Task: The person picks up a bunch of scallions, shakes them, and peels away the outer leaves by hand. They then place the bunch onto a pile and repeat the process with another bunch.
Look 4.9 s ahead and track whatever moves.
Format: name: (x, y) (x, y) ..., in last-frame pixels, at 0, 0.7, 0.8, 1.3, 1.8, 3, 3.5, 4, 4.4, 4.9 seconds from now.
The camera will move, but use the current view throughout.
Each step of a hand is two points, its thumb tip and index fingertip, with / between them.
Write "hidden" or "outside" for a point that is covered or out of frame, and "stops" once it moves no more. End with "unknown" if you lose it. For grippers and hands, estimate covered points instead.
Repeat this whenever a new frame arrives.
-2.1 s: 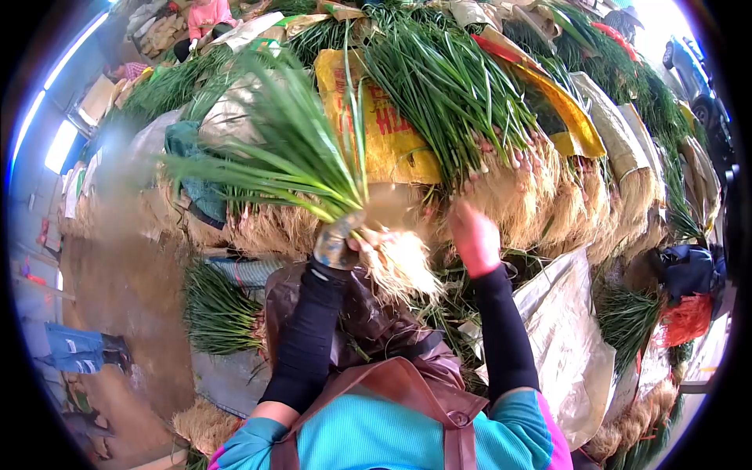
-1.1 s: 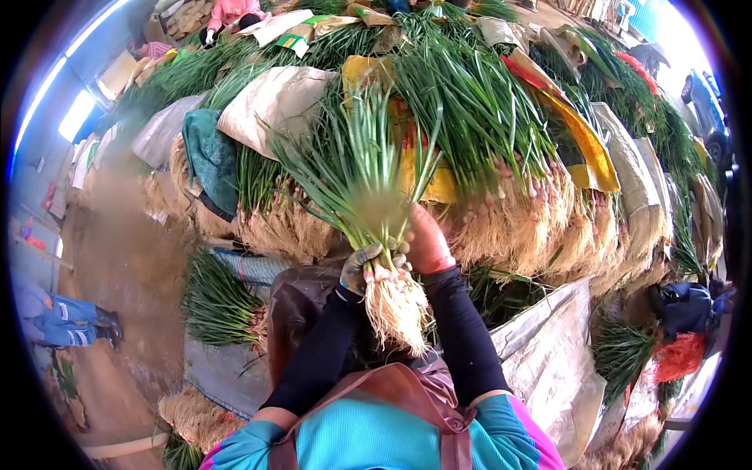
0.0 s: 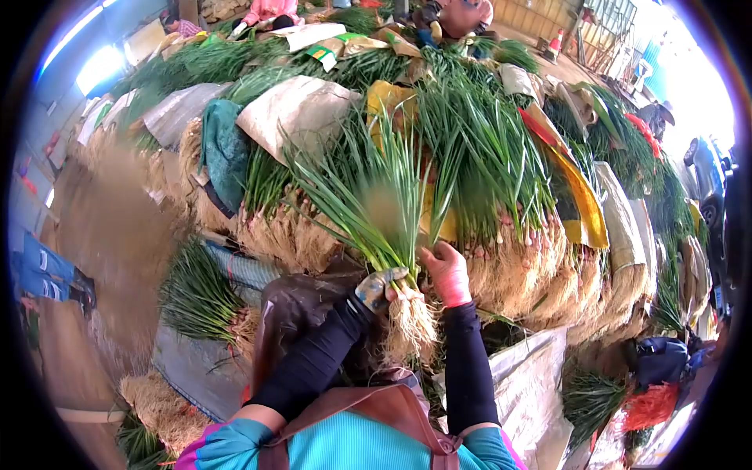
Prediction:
left hand: (403, 268)/(403, 283) (390, 274)/(405, 270) (385, 279)/(400, 271) (383, 269)/(405, 266) (385, 268)/(407, 261) (391, 277)/(413, 274) (397, 270)/(415, 268) (394, 273)/(418, 272) (392, 273)/(412, 271) (403, 287)/(412, 285)
right hand: (422, 250)/(431, 258) (437, 242)/(448, 233) (394, 199)/(393, 178) (455, 225)/(455, 223) (457, 238)/(461, 240) (470, 247)/(471, 249) (432, 259)/(431, 255) (445, 243)/(426, 248) (431, 243)/(426, 245) (411, 237)/(423, 235)

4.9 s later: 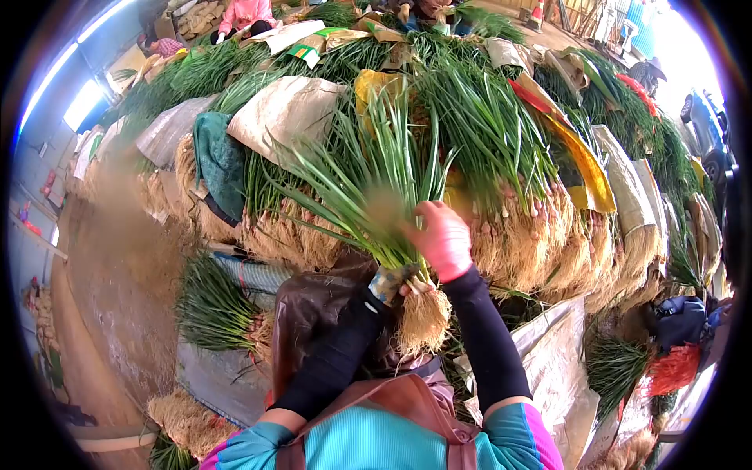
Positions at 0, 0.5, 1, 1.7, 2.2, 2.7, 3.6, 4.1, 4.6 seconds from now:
bunch of green scallions: (385, 223) (392, 225) (390, 225) (402, 224) (404, 230) (400, 229) (400, 223) (409, 236) (404, 222)
left hand: (410, 269)/(419, 266) (401, 256)/(420, 251) (409, 246)/(413, 264) (403, 253)/(404, 274) (410, 257)/(404, 276) (408, 263)/(422, 268) (408, 270)/(426, 273) (419, 283)/(430, 271) (396, 260)/(420, 248)
right hand: (410, 217)/(421, 214) (466, 257)/(466, 252) (462, 276)/(458, 269) (520, 200)/(529, 198) (453, 239)/(451, 237) (450, 243)/(455, 235) (430, 181)/(435, 186) (447, 234)/(445, 233) (480, 310)/(486, 311)

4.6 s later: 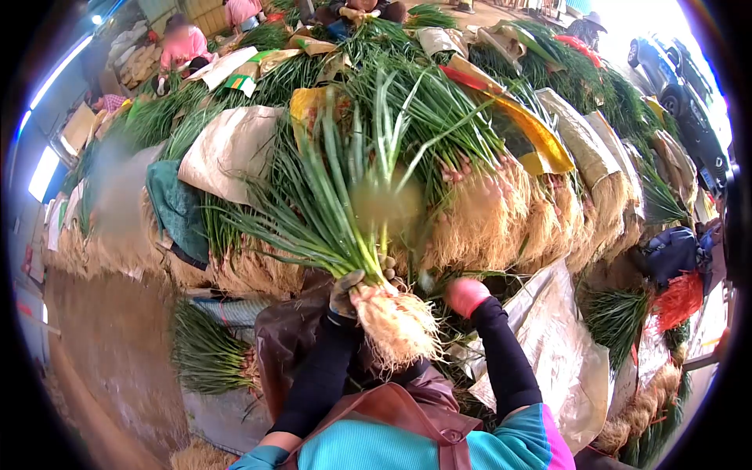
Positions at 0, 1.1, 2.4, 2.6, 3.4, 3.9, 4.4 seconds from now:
left hand: (353, 273)/(375, 256) (378, 259)/(392, 273) (372, 266)/(393, 247) (365, 265)/(390, 241) (380, 268)/(400, 261) (356, 265)/(389, 242) (370, 265)/(381, 277)
right hand: (454, 301)/(462, 300) (418, 236)/(426, 242) (487, 195)/(491, 202) (469, 200)/(478, 209) (436, 236)/(430, 247) (479, 188)/(488, 193) (414, 220)/(408, 220)

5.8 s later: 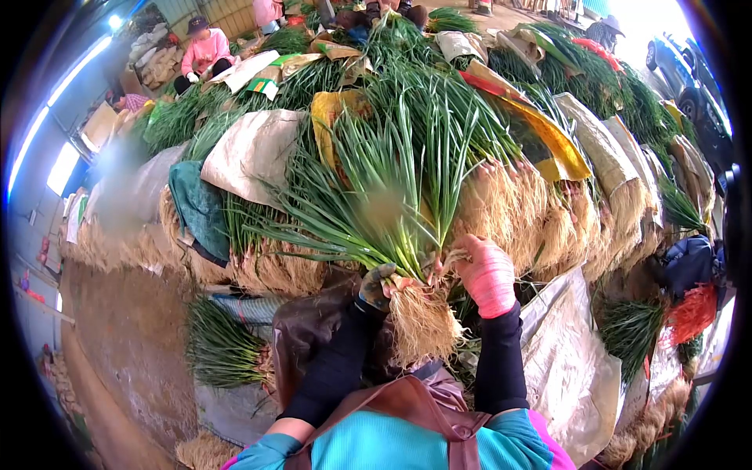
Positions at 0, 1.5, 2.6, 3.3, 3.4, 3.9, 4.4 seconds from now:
bunch of green scallions: (388, 229) (386, 234) (375, 236) (376, 218) (364, 227) (364, 221) (378, 231)
left hand: (386, 260)/(393, 278) (404, 273)/(422, 280) (378, 273)/(411, 262) (333, 284)/(357, 266) (339, 281)/(365, 264) (363, 261)/(394, 245) (380, 259)/(403, 257)
right hand: (462, 257)/(463, 241) (429, 225)/(442, 224) (421, 226)/(413, 230) (414, 222)/(410, 221) (439, 241)/(436, 243) (480, 193)/(486, 199) (435, 227)/(444, 236)

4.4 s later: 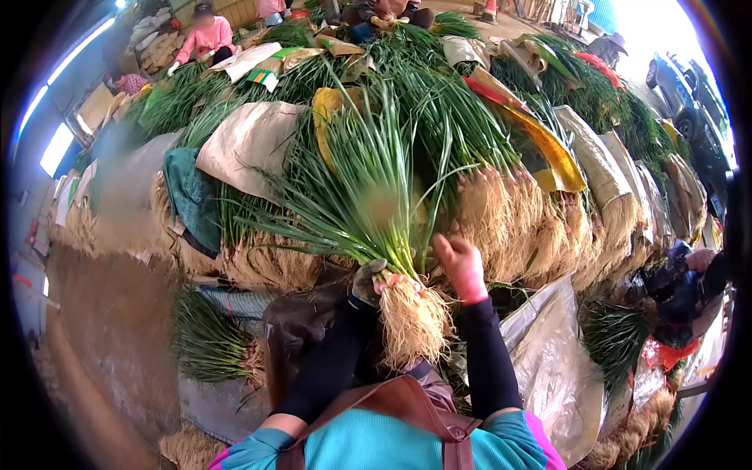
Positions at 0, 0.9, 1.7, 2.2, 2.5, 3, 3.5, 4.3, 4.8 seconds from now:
bunch of green scallions: (378, 229) (377, 229) (385, 228) (409, 227) (416, 223) (402, 223) (375, 249) (363, 264) (366, 268)
left hand: (379, 258)/(402, 257) (371, 261)/(398, 253) (376, 254)/(396, 249) (411, 265)/(438, 244) (439, 256)/(463, 254) (415, 260)/(431, 260) (354, 311)/(391, 310) (361, 347)/(382, 342) (367, 349)/(384, 344)
right hand: (435, 229)/(443, 239) (424, 278)/(428, 276) (443, 246)/(434, 250) (507, 304)/(498, 279) (501, 287)/(488, 262) (436, 303)/(439, 279) (403, 282)/(382, 290) (412, 288)/(420, 288) (481, 211)/(479, 208)

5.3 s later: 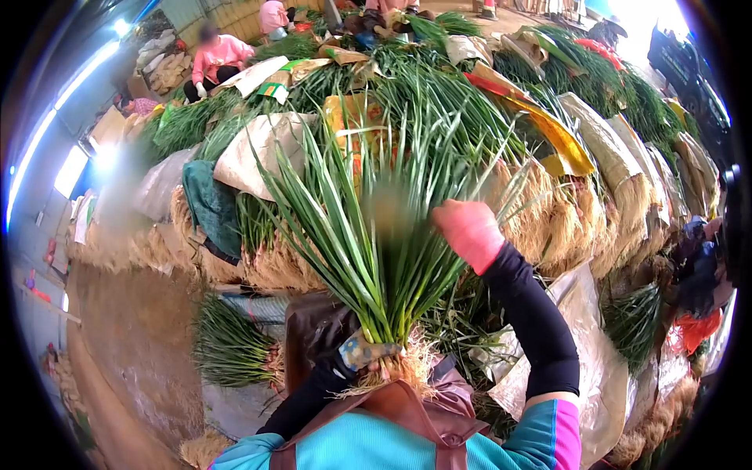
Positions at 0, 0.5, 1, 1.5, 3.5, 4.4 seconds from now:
bunch of green scallions: (385, 264) (387, 266) (394, 275) (402, 265) (198, 350) (244, 354)
left hand: (392, 348)/(402, 348) (409, 350)/(408, 339) (410, 350)/(413, 339) (411, 349)/(412, 334) (237, 357)/(237, 351) (256, 364)/(261, 362)
right hand: (459, 219)/(456, 216) (393, 130)/(384, 149) (369, 190)/(367, 186) (375, 199)/(358, 181) (208, 338)/(215, 333) (263, 333)/(268, 333)

